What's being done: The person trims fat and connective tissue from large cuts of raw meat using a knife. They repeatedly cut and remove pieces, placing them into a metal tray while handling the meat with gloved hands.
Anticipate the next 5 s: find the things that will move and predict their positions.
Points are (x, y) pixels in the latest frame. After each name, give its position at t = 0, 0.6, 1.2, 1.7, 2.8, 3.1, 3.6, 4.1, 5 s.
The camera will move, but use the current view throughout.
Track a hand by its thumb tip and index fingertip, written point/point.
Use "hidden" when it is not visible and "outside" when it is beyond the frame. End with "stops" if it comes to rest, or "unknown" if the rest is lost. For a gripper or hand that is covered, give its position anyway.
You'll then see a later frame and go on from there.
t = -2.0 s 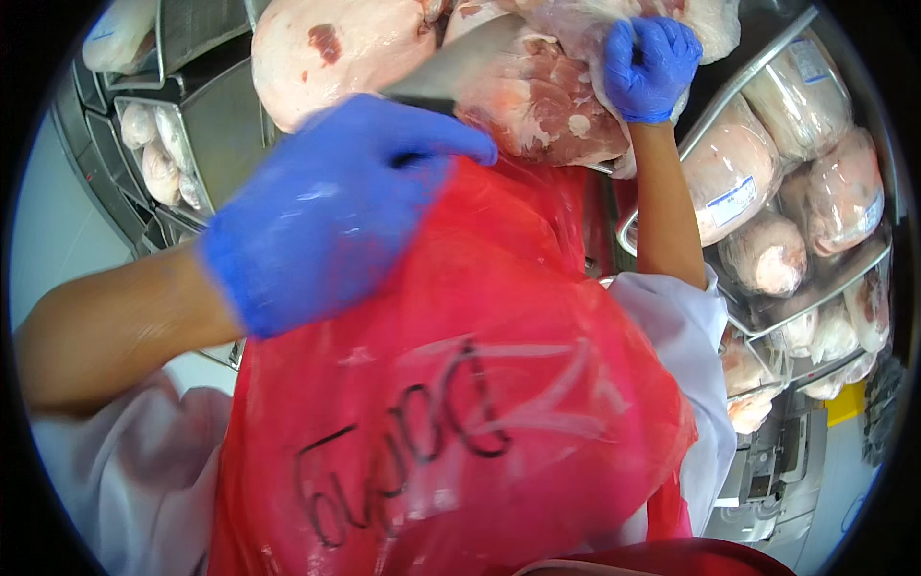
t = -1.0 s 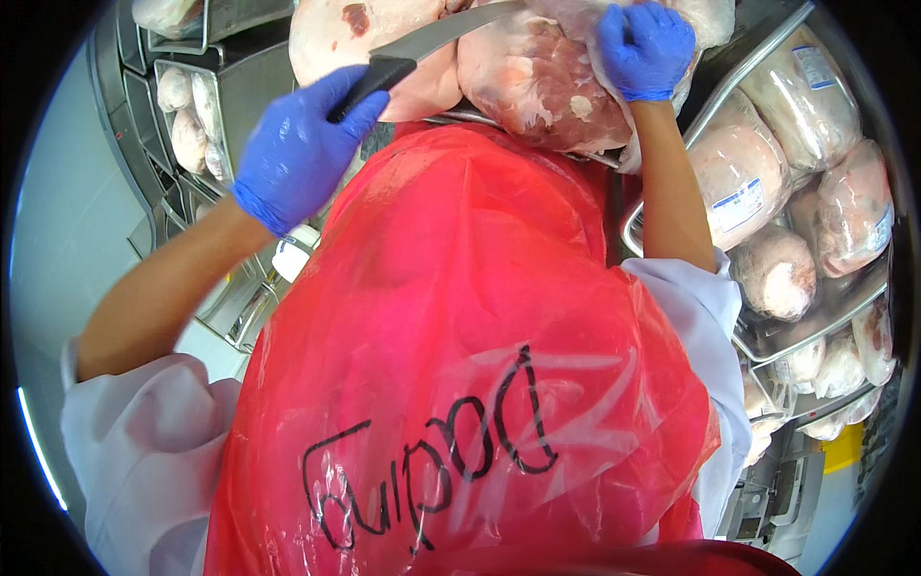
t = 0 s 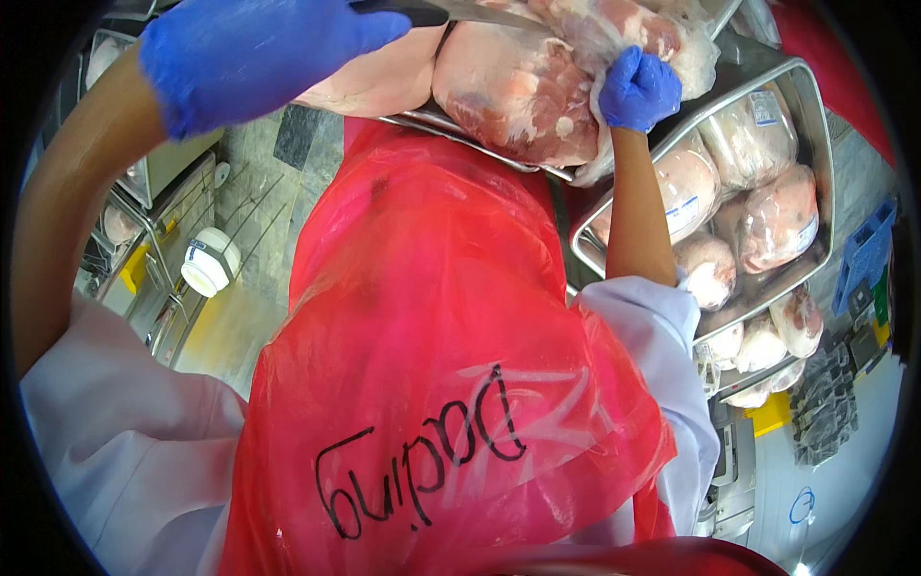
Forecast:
black-handled butcher knife: (460, 10) (430, 56) (438, 70) (448, 76) (433, 37) (454, 77) (474, 85) (470, 83) (443, 96)
translucent plastic meat wrap: (612, 58) (605, 61) (610, 63) (609, 67) (623, 73) (613, 71) (620, 72) (622, 63) (596, 84)
left hand: (400, 22)/(368, 14) (387, 110)/(373, 77) (412, 127)/(397, 90) (424, 121)/(410, 89) (400, 77)/(397, 49) (431, 124)/(412, 120) (462, 123)/(445, 118) (455, 132)/(448, 134) (410, 155)/(396, 150)
right hand: (624, 45)/(629, 77) (625, 45)/(626, 77) (636, 45)/(636, 76) (635, 42)/(638, 73) (646, 40)/(649, 69) (648, 41)/(646, 70) (655, 43)/(648, 70) (650, 40)/(644, 66) (601, 45)/(617, 70)

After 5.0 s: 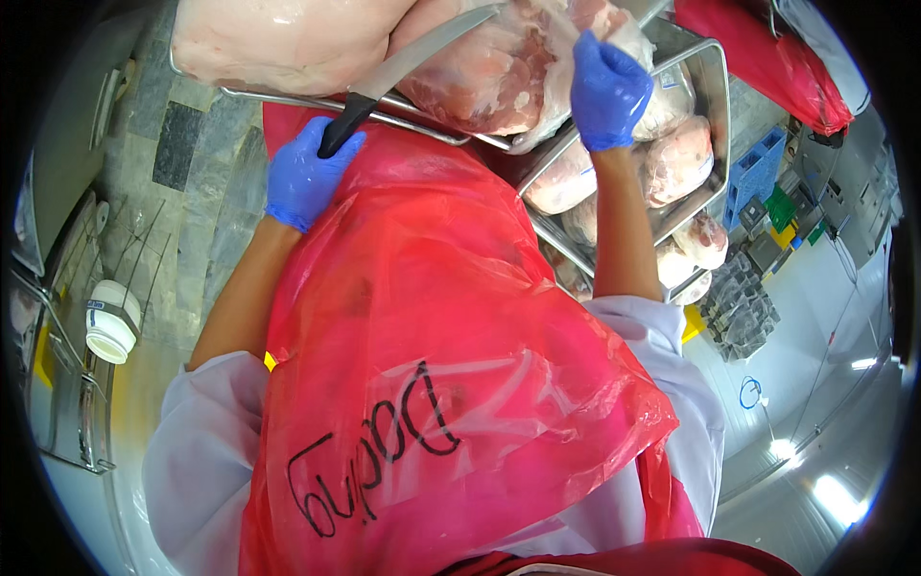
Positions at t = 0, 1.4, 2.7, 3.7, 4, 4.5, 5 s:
black-handled butcher knife: (391, 72) (392, 42) (438, 65) (583, 56) (583, 39) (455, 51) (412, 67)
translucent plastic meat wrap: (567, 65) (608, 169) (553, 118) (554, 107) (545, 99) (550, 106) (555, 107)
left hand: (357, 138)/(335, 135) (323, 93)/(310, 75) (362, 127)/(387, 61) (543, 92)/(548, 39) (555, 85)/(566, 37) (402, 120)/(426, 66) (364, 123)/(382, 81)
right hand: (582, 33)/(585, 53) (684, 247)/(673, 248) (574, 21)/(577, 28) (574, 13)/(571, 12) (571, 15)/(564, 16) (592, 16)/(579, 13) (606, 20)/(587, 7)

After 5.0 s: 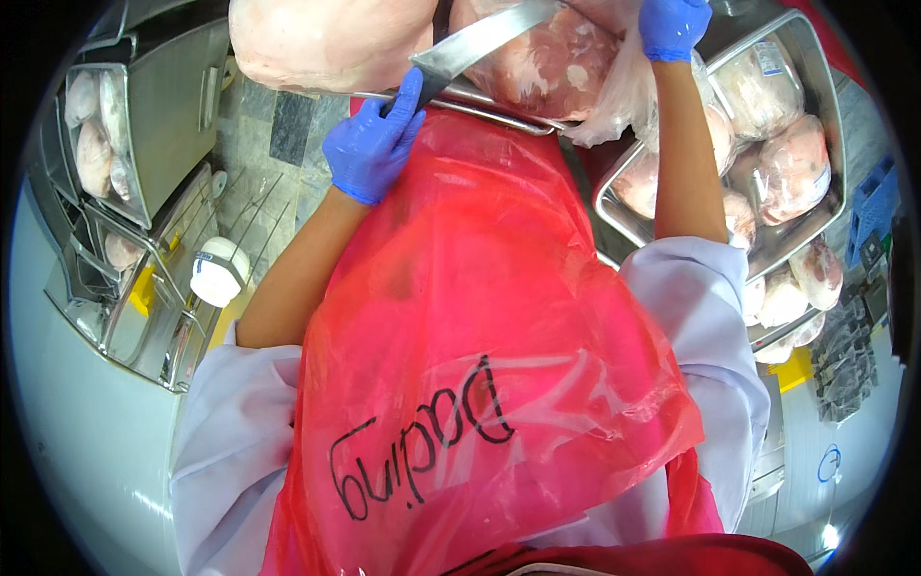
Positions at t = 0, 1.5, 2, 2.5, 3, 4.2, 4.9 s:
black-handled butcher knife: (453, 56) (457, 53) (470, 58) (470, 56) (438, 58) (449, 80) (490, 37)
translucent plastic meat wrap: (629, 89) (634, 84) (640, 72) (658, 101) (672, 123) (667, 132) (620, 109)
left hand: (417, 113)/(420, 73) (430, 109)/(406, 87) (440, 108)/(421, 80) (434, 107)/(418, 83) (396, 125)/(382, 82) (372, 159)/(368, 104) (455, 69)/(429, 31)
right hand: outside outside (696, 34)/(674, 13) (699, 90)/(685, 67) (727, 121)/(719, 95) (723, 149)/(724, 121) (654, 99)/(646, 88)

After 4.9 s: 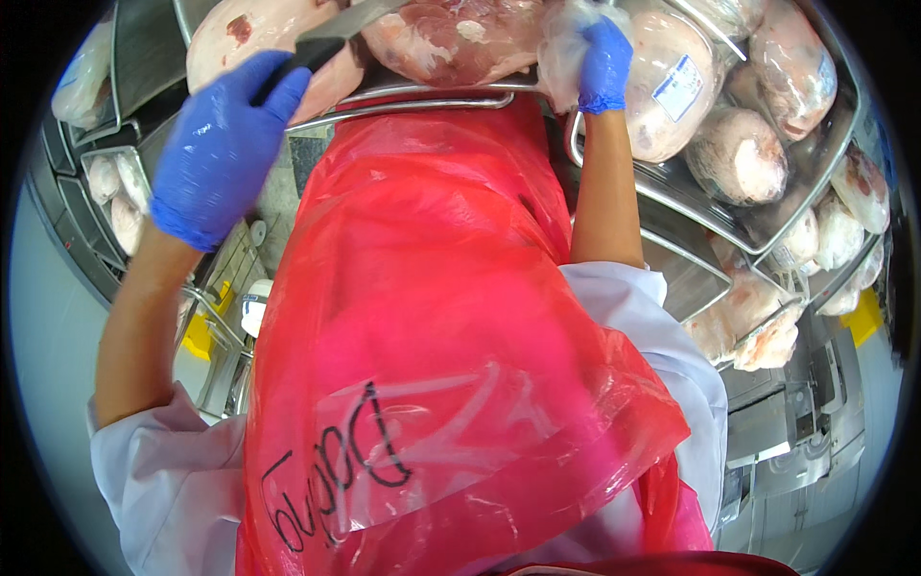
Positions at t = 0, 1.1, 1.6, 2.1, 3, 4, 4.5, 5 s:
black-handled butcher knife: (328, 39) (304, 94) (333, 89) (329, 89) (309, 89) (239, 72) (266, 76) (266, 49)
translucent plastic meat wrap: (567, 52) (554, 29) (584, 42) (584, 42) (547, 72) (515, 57) stops
large skinless red meat cut: (458, 33) (458, 33) (439, 35) (451, 32) (469, 27) (400, 5) (415, 11) (434, 12)
left hand: (298, 79)/(286, 60) (285, 175)/(268, 149) (317, 168)/(300, 140) (313, 167)/(291, 139) (298, 171)/(278, 145) (232, 127)/(233, 105) (250, 137)/(249, 105) (243, 104)/(246, 74)
right hand: (595, 27)/(584, 21) (528, 31)/outside (454, 42)/outside (481, 42)/(486, 8) (573, 33)/(574, 14) outside outside outside

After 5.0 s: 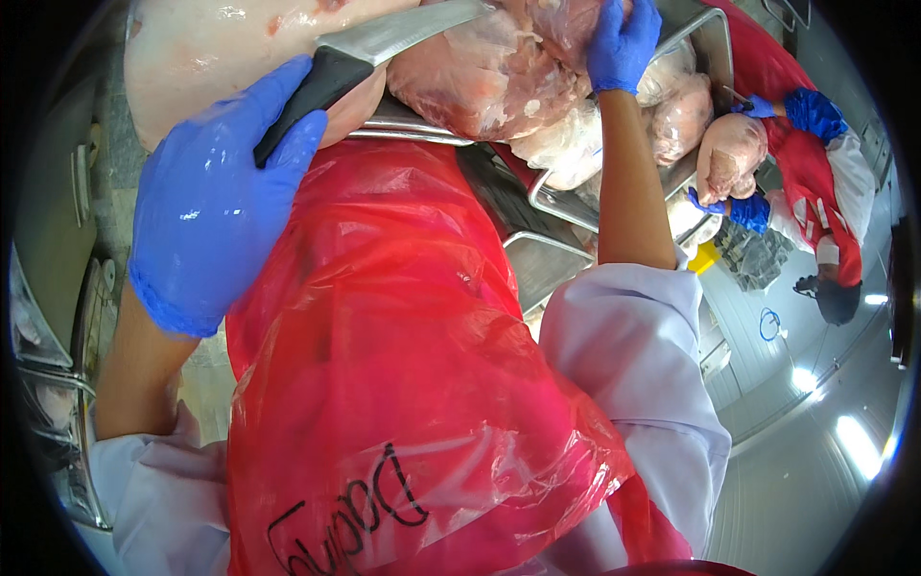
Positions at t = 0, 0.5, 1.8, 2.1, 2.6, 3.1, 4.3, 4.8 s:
black-handled butcher knife: (367, 43) (421, 70) (380, 89) (380, 51) (414, 74) (387, 79) (429, 79) (406, 103)
left hand: (298, 121)/(291, 64) (408, 143)/(373, 126) (362, 177)/(331, 132) (298, 148)/(280, 88) (387, 161)/(359, 124) (368, 155)/(343, 119) (428, 139)/(400, 120) (391, 170)/(366, 147)

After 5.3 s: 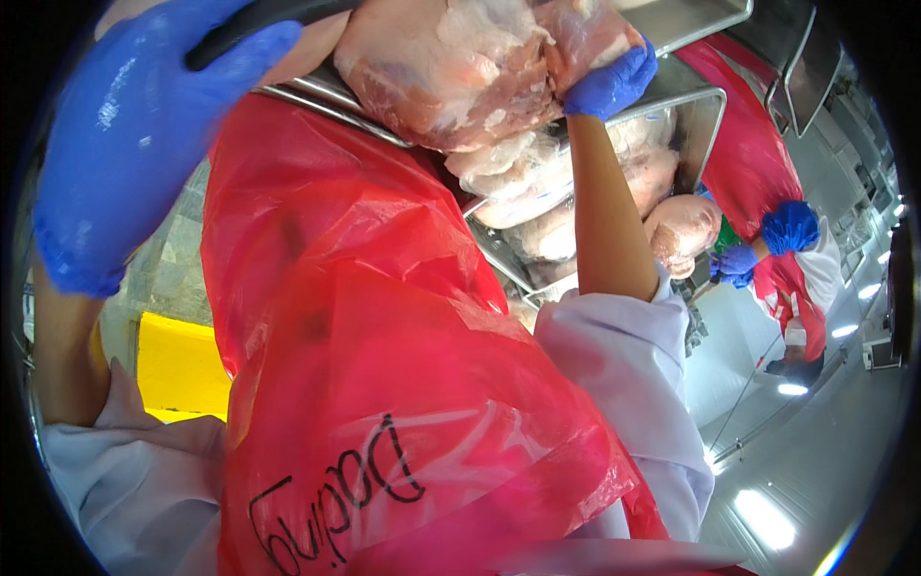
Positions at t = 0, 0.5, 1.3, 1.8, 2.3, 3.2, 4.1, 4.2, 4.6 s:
black-handled butcher knife: (295, 7) (350, 3) (374, 41) (387, 62) (365, 58) (382, 52) (367, 58) (363, 62) (432, 76)
large skinless red meat cut: (472, 65) (470, 68) (443, 70) (459, 79) (461, 84) (460, 72) (448, 66) (453, 64) (456, 60)
left hand: (252, 49)/(247, 8) (269, 63)/(269, 18) outside (326, 143)/(303, 87) (314, 123)/(303, 78) (335, 115)/(315, 82) (326, 119)/(301, 97) (305, 129)/(280, 101) (299, 171)/(335, 58)
right hand: (641, 47)/(634, 36) (561, 36)/(626, 29) (627, 43)/(631, 36) (639, 49)/(634, 35) (638, 42)/(633, 29) (638, 52)/(634, 38) (627, 46)/(620, 31) stops

